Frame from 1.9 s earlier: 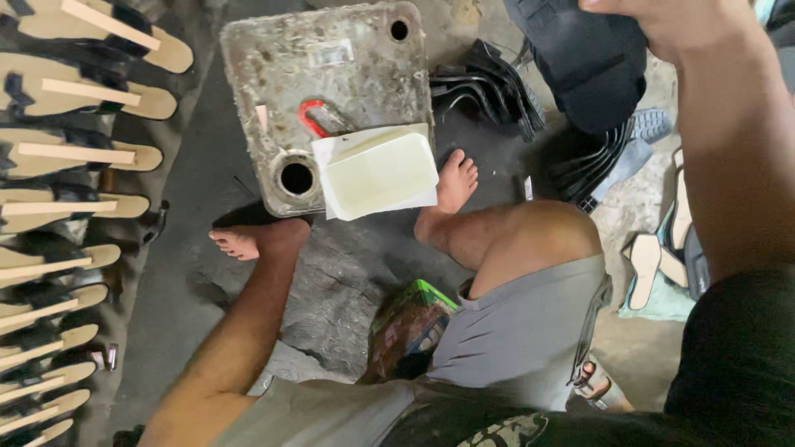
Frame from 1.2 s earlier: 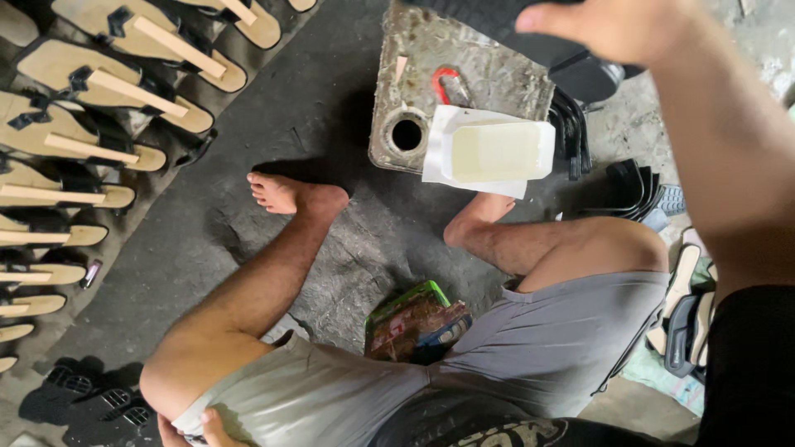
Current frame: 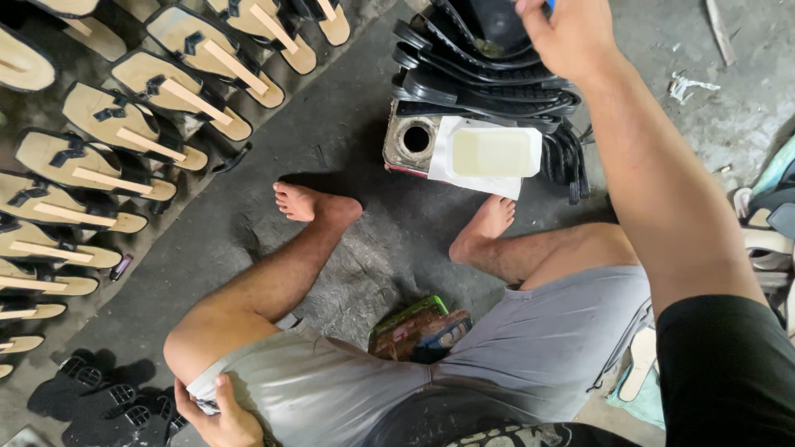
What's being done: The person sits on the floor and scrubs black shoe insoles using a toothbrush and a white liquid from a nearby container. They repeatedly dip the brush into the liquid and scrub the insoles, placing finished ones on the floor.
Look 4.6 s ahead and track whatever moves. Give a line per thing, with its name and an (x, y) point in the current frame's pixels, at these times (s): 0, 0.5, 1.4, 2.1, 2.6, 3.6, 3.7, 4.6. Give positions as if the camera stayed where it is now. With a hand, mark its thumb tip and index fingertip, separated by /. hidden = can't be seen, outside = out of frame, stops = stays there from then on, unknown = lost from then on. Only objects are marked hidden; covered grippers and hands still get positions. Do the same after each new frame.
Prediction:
white and blue toothbrush: (550, 5) (536, 66) (509, 176) (516, 217) (397, 345) (399, 382) (400, 410) (494, 223)
black sole with grid heel: (497, 25) (453, 166) (376, 416) (345, 378) (367, 400) (345, 403) (343, 402) (371, 394)
left hand: (222, 376)/(179, 375) (226, 376)/(164, 387) (374, 398)/(393, 379) (348, 409)/(326, 318) (370, 442)/(348, 341) outside/(331, 347) outside/(329, 348) (359, 422)/(373, 351)

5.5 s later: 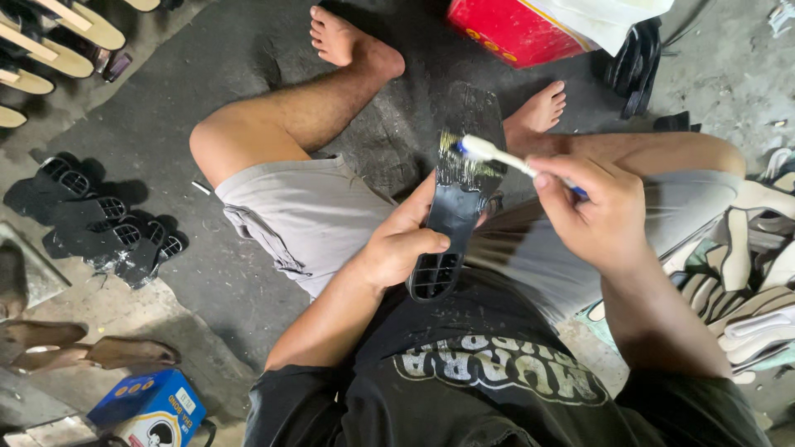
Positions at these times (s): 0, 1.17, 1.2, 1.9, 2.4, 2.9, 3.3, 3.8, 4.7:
white and blue toothbrush: (515, 163) (487, 192) (490, 178) (489, 245) (567, 194) outside (624, 79) (527, 178) (494, 232)
black sole with grid heel: (457, 196) (452, 201) (452, 201) (436, 180) (461, 159) (452, 154) (418, 137) (435, 143) (395, 249)
left hand: (442, 248)/(470, 169) (340, 191)/(457, 166) (340, 191)/(458, 167) (302, 180)/(434, 136) (446, 221)/(475, 170) (438, 193)/(448, 161) (408, 183)/(422, 139) (422, 210)/(432, 159) (446, 220)/(426, 213)
right hand: (538, 183)/(534, 171) (526, 203)/(522, 193) (525, 200)/(522, 191) (532, 246)/(530, 237) (498, 225)/(508, 194) (681, 1)/outside (637, 99)/(637, 87) (550, 180)/(552, 171) (523, 222)/(529, 218)

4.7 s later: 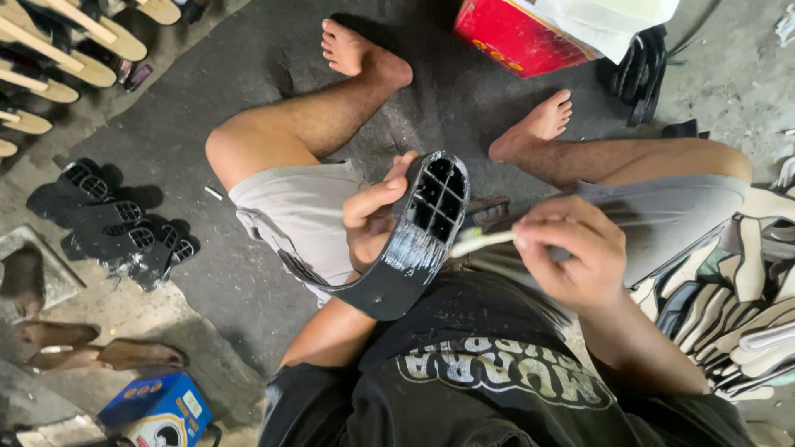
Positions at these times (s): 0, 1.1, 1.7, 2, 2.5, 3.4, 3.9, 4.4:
white and blue toothbrush: (497, 238) (543, 106) (475, 99) (461, 103) (472, 117) outside outside outside
black sole with grid heel: (400, 255) (325, 153) (92, 307) (178, 355) (232, 259) stops
left hand: (450, 226)/(430, 219) (389, 218)/(314, 144) (129, 300)/(121, 252) (196, 311)/(204, 302) (208, 385)/(238, 373) (316, 121)/(287, 105) (342, 115)/(321, 100) (378, 100)/(345, 79)
right hand: (526, 230)/(532, 226) (545, 129)/(548, 124) (494, 114)/(492, 106) (468, 110)/(467, 101) (483, 122)/(484, 117) outside unknown

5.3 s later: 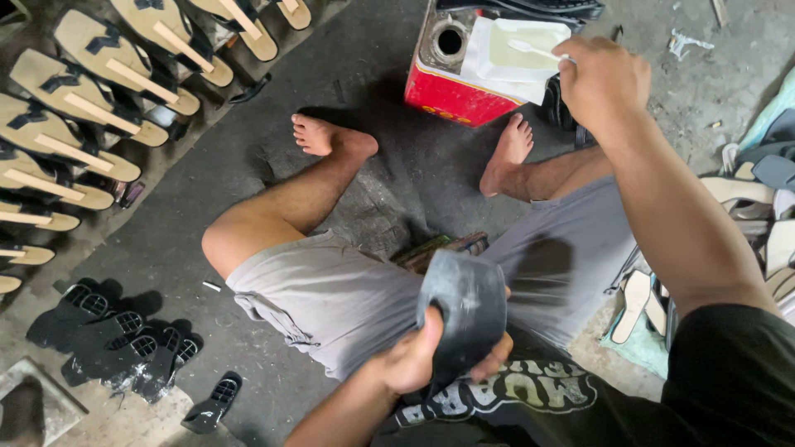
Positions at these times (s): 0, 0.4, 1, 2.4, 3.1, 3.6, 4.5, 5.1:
white and blue toothbrush: (542, 52) (583, 58) (464, 205) (468, 243) (476, 244) (464, 243) (442, 240) (437, 254)
black sole with grid heel: (457, 317) (411, 261) (415, 250) (415, 268) (404, 251) (412, 230) (423, 214) (415, 199)
left hand: (413, 302)/(493, 308) (404, 260)/(439, 261) (342, 224)/(424, 202) (339, 237)/(431, 219) (323, 230)/(419, 208) (338, 232)/(407, 209) (332, 246)/(408, 200) (321, 261)/(397, 195)
right hand: (567, 62)/(561, 55) (597, 72)/(590, 67) (480, 208)/(478, 197) (498, 227)/(492, 223) (506, 228)/(503, 227) (568, 59)/(573, 58) (460, 229)/(457, 223) (458, 249)/(456, 244)

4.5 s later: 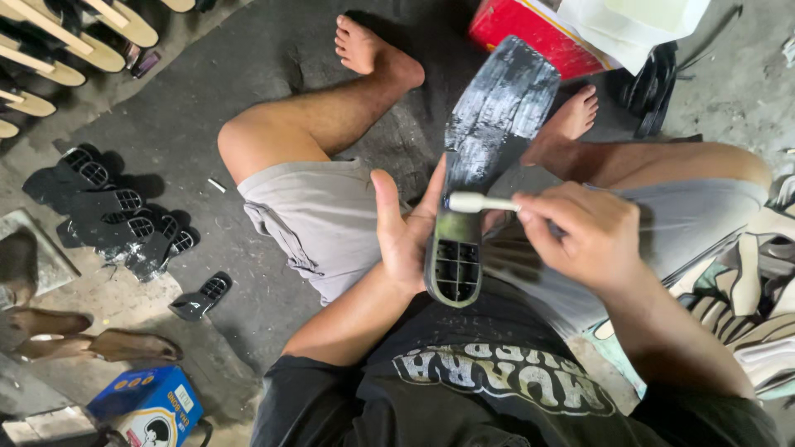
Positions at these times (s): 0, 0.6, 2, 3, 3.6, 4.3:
white and blue toothbrush: (497, 204) (486, 218) (563, 274) (705, 36) (547, 186) (534, 208)
black sole with grid heel: (479, 168) (480, 149) (463, 142) (439, 85) (437, 105) (380, 264)
left hand: (370, 180)/(464, 147) (356, 194)/(455, 138) (354, 175)/(454, 126) (433, 185)/(447, 150) (444, 210)/(446, 165) (468, 203)/(456, 195)
right hand: (521, 196)/(521, 188) (511, 217)/(513, 212) (513, 280)/(519, 232) (713, 49)/(711, 42) (567, 191)/(570, 181) (563, 197)/(571, 196)

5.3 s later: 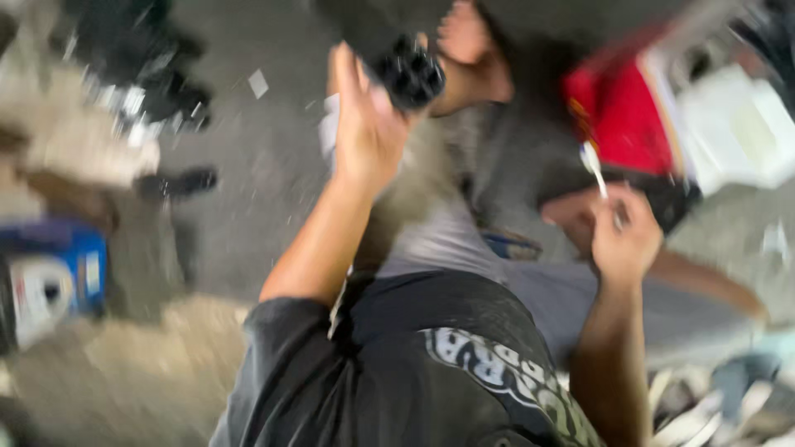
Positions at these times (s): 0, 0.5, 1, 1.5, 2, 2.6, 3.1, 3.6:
white and blue toothbrush: (599, 178) (556, 152) (587, 142) outside outside outside outside outside
black sole with grid heel: (385, 50) (235, 188) (206, 227) stops
black sole with grid heel: hidden hidden hidden hidden outside outside (563, 240) (582, 202)
left hand: (373, 96)/(364, 50) (208, 224)/(211, 200) (235, 176)/(249, 170) (470, 77)/(443, 31) (485, 95)/(463, 63) (690, 158)/(757, 95) (576, 237)/(594, 222) (573, 215)/(607, 141)
right hand: (602, 203)/(610, 196) (559, 162)/(563, 156) (582, 157)/(590, 156) outside outside outside outside outside

